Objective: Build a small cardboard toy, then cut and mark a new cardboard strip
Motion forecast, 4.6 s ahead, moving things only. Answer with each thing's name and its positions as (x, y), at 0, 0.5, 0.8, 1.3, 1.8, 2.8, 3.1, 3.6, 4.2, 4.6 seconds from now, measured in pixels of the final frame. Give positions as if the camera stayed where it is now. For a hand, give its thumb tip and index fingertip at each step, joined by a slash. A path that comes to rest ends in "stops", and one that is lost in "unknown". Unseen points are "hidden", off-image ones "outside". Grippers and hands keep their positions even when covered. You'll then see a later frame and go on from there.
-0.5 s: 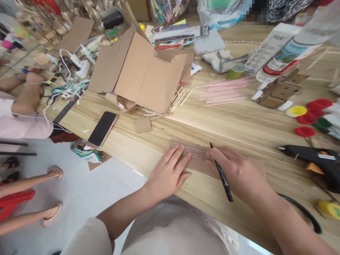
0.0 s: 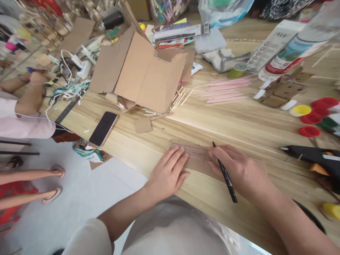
brown cardboard strip: (215, 162) (214, 161) (215, 161) (215, 161) (209, 151) (213, 153) stops
clear plastic ruler: (205, 153) (215, 157) (224, 160) (225, 162) (222, 163) (217, 163) (217, 162) (220, 163) (225, 166) (226, 168)
black marker pen: (225, 172) (243, 180) (256, 187) (257, 190) (253, 192) (251, 190) (250, 190) (253, 191) (262, 196) (264, 200)
left hand: (186, 172)/(188, 155) (173, 160)/(174, 142) (175, 162)/(180, 136) (174, 164)/(178, 137) (177, 169)/(172, 141) (181, 170)/(174, 139) (181, 170)/(175, 139) (178, 169)/(173, 139) (179, 167)/(175, 138) (178, 165)/(175, 137)
right hand: (213, 158)/(212, 166) (227, 161)/(227, 169) (242, 166)/(238, 172) (242, 168)/(240, 177) (237, 171)/(234, 177) (234, 169)/(231, 175) (233, 169)/(230, 174) (236, 170)/(233, 176) (242, 174)/(238, 178) (241, 176)/(239, 178)

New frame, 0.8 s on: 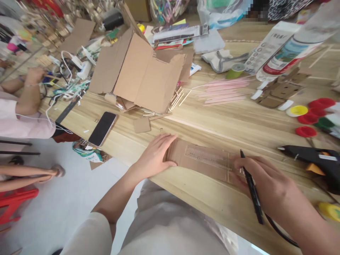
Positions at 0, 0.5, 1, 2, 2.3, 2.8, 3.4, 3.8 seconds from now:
brown cardboard strip: (212, 161) (212, 161) (206, 151) (210, 153) stops
clear plastic ruler: (220, 160) (222, 162) (219, 162) (214, 162) (214, 162) (216, 162) (222, 166) (223, 167)
black marker pen: (251, 186) (252, 189) (248, 191) (246, 189) (245, 189) (248, 190) (257, 195) (259, 199)
left hand: (174, 162)/(178, 136) (172, 164)/(176, 138) (175, 168)/(170, 141) (179, 169)/(172, 139) (179, 169)/(173, 139) (176, 169)/(171, 139) (177, 166)/(173, 138) (176, 165)/(173, 137)
right hand: (238, 165)/(233, 171) (237, 168)/(236, 177) (232, 171)/(230, 176) (230, 169)/(227, 174) (229, 168)/(226, 173) (232, 170)/(229, 175) (238, 173)/(234, 177) (237, 176)/(235, 178)

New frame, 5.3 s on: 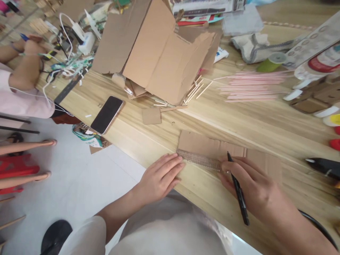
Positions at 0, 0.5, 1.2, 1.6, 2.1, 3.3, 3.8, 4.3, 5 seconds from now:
brown cardboard strip: (226, 157) (227, 157) (228, 157) (226, 160) (206, 155) (220, 194) (220, 192) stops
clear plastic ruler: (214, 164) (215, 163) (218, 162) (272, 165) (277, 177) (224, 145) (220, 141) stops
black marker pen: (237, 188) (240, 189) (245, 189) (325, 208) (336, 217) (259, 160) (257, 153) (256, 152) (255, 149)
left hand: (180, 180)/(183, 165) (178, 176)/(182, 156) (178, 175)/(183, 155) (225, 187)/(222, 151) (196, 176)/(196, 148) (207, 205)/(211, 179) (208, 190)/(203, 154) stops
right hand: (228, 167)/(226, 181) (230, 169)/(226, 182) (234, 167)/(230, 176) (277, 170)/(290, 177) (283, 184)/(294, 188) (238, 146)/(238, 154) (233, 140)/(235, 145) unknown

